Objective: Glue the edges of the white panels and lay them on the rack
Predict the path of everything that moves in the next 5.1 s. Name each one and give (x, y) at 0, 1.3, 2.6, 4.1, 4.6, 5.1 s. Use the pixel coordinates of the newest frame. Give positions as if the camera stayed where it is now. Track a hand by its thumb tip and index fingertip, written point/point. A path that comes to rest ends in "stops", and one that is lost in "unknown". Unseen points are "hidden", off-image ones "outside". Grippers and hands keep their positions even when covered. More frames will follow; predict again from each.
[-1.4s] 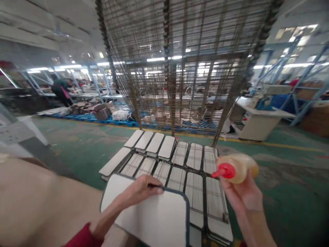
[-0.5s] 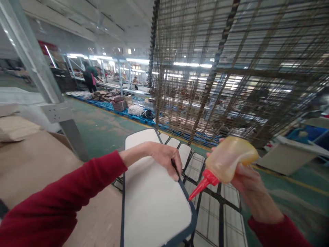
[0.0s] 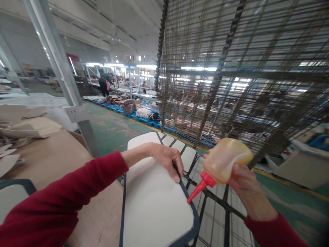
white panel with dark border: (156, 193) (144, 194) (142, 196) (137, 188) (135, 185) (139, 182)
glue bottle with red nozzle: (226, 160) (240, 172) (236, 173) (233, 181) (234, 183) (241, 184)
left hand: (180, 190)/(181, 186) (170, 177)/(164, 175) (166, 166)/(155, 167) (160, 160)/(149, 163) (157, 156)/(148, 161) (154, 151)/(149, 156)
right hand: (234, 163)/(220, 139) (245, 174)/(238, 148) (233, 174)/(238, 161) (230, 185)/(231, 164) (232, 185)/(236, 165) (230, 184)/(243, 177)

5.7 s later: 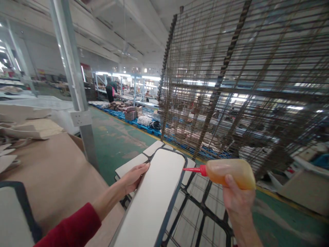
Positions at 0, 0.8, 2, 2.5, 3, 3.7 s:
white panel with dark border: (152, 202) (153, 205) (148, 216) (145, 219) (147, 215) (149, 204)
glue bottle with red nozzle: (229, 173) (226, 168) (220, 185) (217, 191) (216, 196) (218, 201)
left hand: (153, 165)/(151, 170) (151, 173)/(149, 176) (152, 175)/(148, 181) (150, 172)/(149, 174) (149, 167)/(152, 167) (150, 160)/(153, 160)
right hand: (225, 173)/(238, 165) (224, 168)/(232, 163) (218, 186)/(225, 177) (214, 191)/(219, 182) (214, 197)/(218, 184) (216, 203)/(220, 187)

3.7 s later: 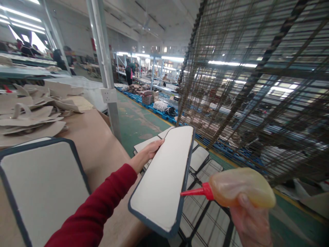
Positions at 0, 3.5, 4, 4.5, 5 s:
white panel with dark border: (164, 177) (203, 168) (186, 169) (170, 171) (159, 194)
glue bottle with red nozzle: (240, 188) (221, 195) (201, 197) (240, 197) (305, 198)
left hand: (167, 141)/(170, 142) (173, 169)/(178, 163) (179, 156)/(177, 138) (180, 160)/(184, 156) (174, 180)/(182, 174)
right hand: (238, 189)/(244, 176) (231, 199)/(219, 189) (212, 199)/(199, 190) unknown

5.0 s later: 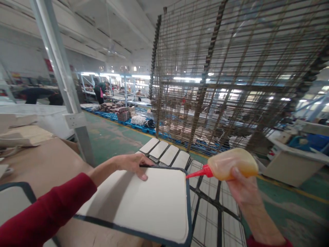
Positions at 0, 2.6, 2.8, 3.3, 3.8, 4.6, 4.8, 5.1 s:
white panel with dark border: (139, 200) (138, 183) (139, 184) (146, 189) (141, 192) (141, 191) (143, 187) (147, 183)
glue bottle with red nozzle: (231, 165) (231, 181) (232, 184) (226, 179) (213, 177) (202, 184) (202, 186) (199, 191)
left hand: (150, 183)/(158, 177) (144, 168)/(152, 166) (146, 167)/(153, 165) (148, 170)/(154, 166) (143, 172)/(148, 170) (142, 165)/(144, 167) (144, 163)/(145, 164) (147, 160)/(146, 160)
right hand: (232, 167)/(236, 160) (228, 182)/(235, 167) (226, 184)/(239, 172) (218, 178)/(237, 172) (206, 177)/(222, 171) (196, 185)/(205, 179) (196, 190)/(204, 179) (196, 193)/(202, 181)

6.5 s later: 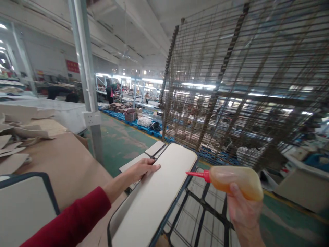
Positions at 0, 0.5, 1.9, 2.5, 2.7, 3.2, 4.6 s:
white panel with dark border: (154, 193) (157, 193) (154, 189) (156, 191) (155, 190) (156, 192) (150, 200)
glue bottle with red nozzle: (234, 181) hidden (259, 178) (260, 181) (258, 185) (256, 190) (233, 195)
left hand: (162, 168)/(161, 169) (161, 166)/(158, 166) (156, 173)/(161, 169) (156, 175)/(164, 167) stops

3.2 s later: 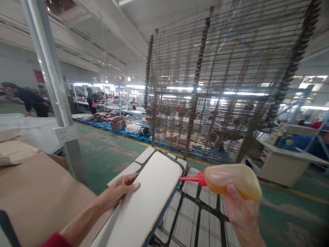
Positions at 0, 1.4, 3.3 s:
white panel with dark border: (142, 202) (136, 214) (147, 209)
glue bottle with red nozzle: (231, 181) (213, 190) (193, 194)
left hand: (141, 185)/(149, 176) (138, 185)/(144, 182) (146, 191)/(151, 183)
right hand: (227, 184)/(238, 172) (209, 191)/(219, 180) (194, 193)/(207, 184)

